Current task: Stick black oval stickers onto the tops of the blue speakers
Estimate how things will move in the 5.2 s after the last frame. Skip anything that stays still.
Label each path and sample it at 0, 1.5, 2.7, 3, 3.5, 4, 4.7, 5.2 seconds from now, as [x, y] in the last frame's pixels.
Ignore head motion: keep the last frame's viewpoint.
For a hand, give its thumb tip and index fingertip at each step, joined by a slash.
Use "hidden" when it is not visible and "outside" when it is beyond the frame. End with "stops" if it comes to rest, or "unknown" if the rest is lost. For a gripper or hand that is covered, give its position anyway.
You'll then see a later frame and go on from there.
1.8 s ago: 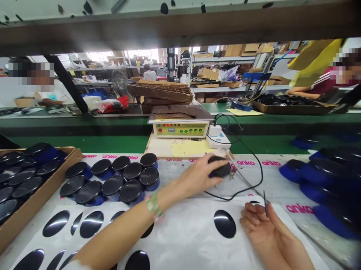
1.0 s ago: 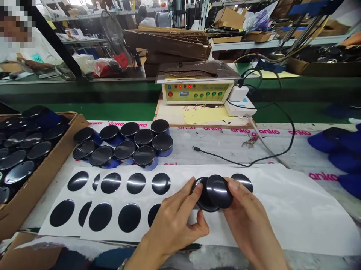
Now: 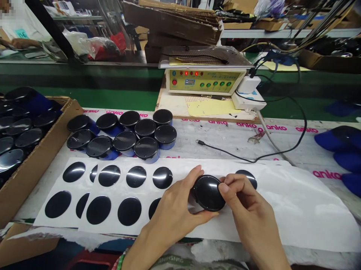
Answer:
blue speaker with black top: [206, 194] [148, 95] [115, 91] stops
blue speaker with black top: [165, 137] [165, 137] [214, 198] [212, 197] [211, 196] [214, 196] [218, 195] [157, 75]
black oval sticker: [210, 193] hidden [112, 85] stops
black oval sticker: [246, 179] [246, 182] [277, 210] [234, 196] [224, 195] [218, 195] [220, 194] [157, 72]
white sticker backing sheet: [195, 201] [195, 201] [195, 201] [195, 201] [195, 201] [195, 201] [195, 201] [210, 200]
left hand: [213, 215]/[200, 165] [164, 77]/[157, 78] [220, 215]/[208, 164] [226, 221]/[207, 165] [226, 217]/[207, 165] [226, 216]/[208, 166] [224, 211]/[218, 173] [167, 83]/[162, 79]
right hand: [222, 184]/[226, 198] [245, 185]/[237, 172] [297, 202]/[297, 207] [246, 188]/[243, 183] [236, 184]/[236, 195] [228, 184]/[230, 195] [232, 185]/[239, 182] [232, 202]/[235, 173]

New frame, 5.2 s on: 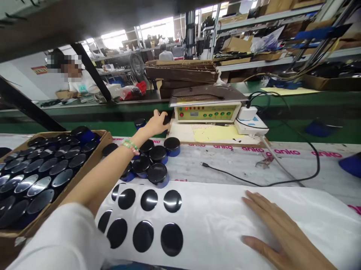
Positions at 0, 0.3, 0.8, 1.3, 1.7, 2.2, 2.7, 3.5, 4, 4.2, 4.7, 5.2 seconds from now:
blue speaker with black top: [166, 119] [151, 131] stops
blue speaker with black top: [172, 146] [174, 144] [183, 197] [199, 216] [201, 219] [201, 218] [199, 217] [153, 120] [139, 131] stops
blue speaker with black top: [158, 175] [158, 175] [158, 175] [158, 175] [158, 175] [158, 175] [158, 175] [158, 175] [163, 175] [166, 181] [175, 205] [182, 213]
black oval sticker: [166, 116] [150, 128] stops
black oval sticker: [171, 239] [171, 239] [194, 234] [224, 239] [208, 217] [202, 216] [201, 216] [154, 118] [145, 125] stops
black oval sticker: [172, 201] [172, 201] [172, 201] [172, 201] [172, 201] [172, 201] [172, 201] [172, 201] [182, 202] [185, 202] [203, 205] [183, 211]
white sticker backing sheet: [217, 229] [233, 226] stops
left hand: [174, 121]/[171, 117] [181, 143]/[177, 130] [183, 200]/[173, 179] [217, 237]/[194, 186] [220, 245]/[197, 187] [219, 243]/[199, 188] [219, 242]/[199, 189] [161, 123]/[160, 118] [167, 181]/[172, 156] [172, 190]/[166, 167] [188, 216]/[175, 184] [201, 237]/[182, 185]
right hand: [246, 236]/[243, 200] [263, 226]/[260, 201] [204, 237]/[202, 228] [240, 244]/[253, 243] [222, 209]/[228, 226] [214, 209]/[221, 224] [213, 209]/[219, 223] [208, 219]/[205, 199] unknown

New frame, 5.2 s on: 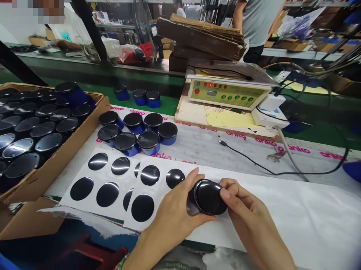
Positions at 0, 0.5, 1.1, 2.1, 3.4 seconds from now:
blue speaker with black top: [203, 197] [202, 196] [211, 200] [162, 96] [162, 96]
blue speaker with black top: [168, 133] [168, 133] [168, 133] [173, 132] [202, 198]
black oval sticker: [212, 198] [207, 195] [214, 201] [161, 92] [161, 92]
black oval sticker: hidden hidden hidden [169, 211] [206, 197]
left hand: [211, 218]/[197, 168] [212, 217]/[200, 169] [212, 218]/[215, 184] [175, 146]/[177, 124] [207, 220]/[197, 167]
right hand: [223, 190]/[227, 203] [216, 189]/[222, 202] [222, 187]/[240, 199] [181, 226]/[166, 202] [216, 190]/[222, 203]

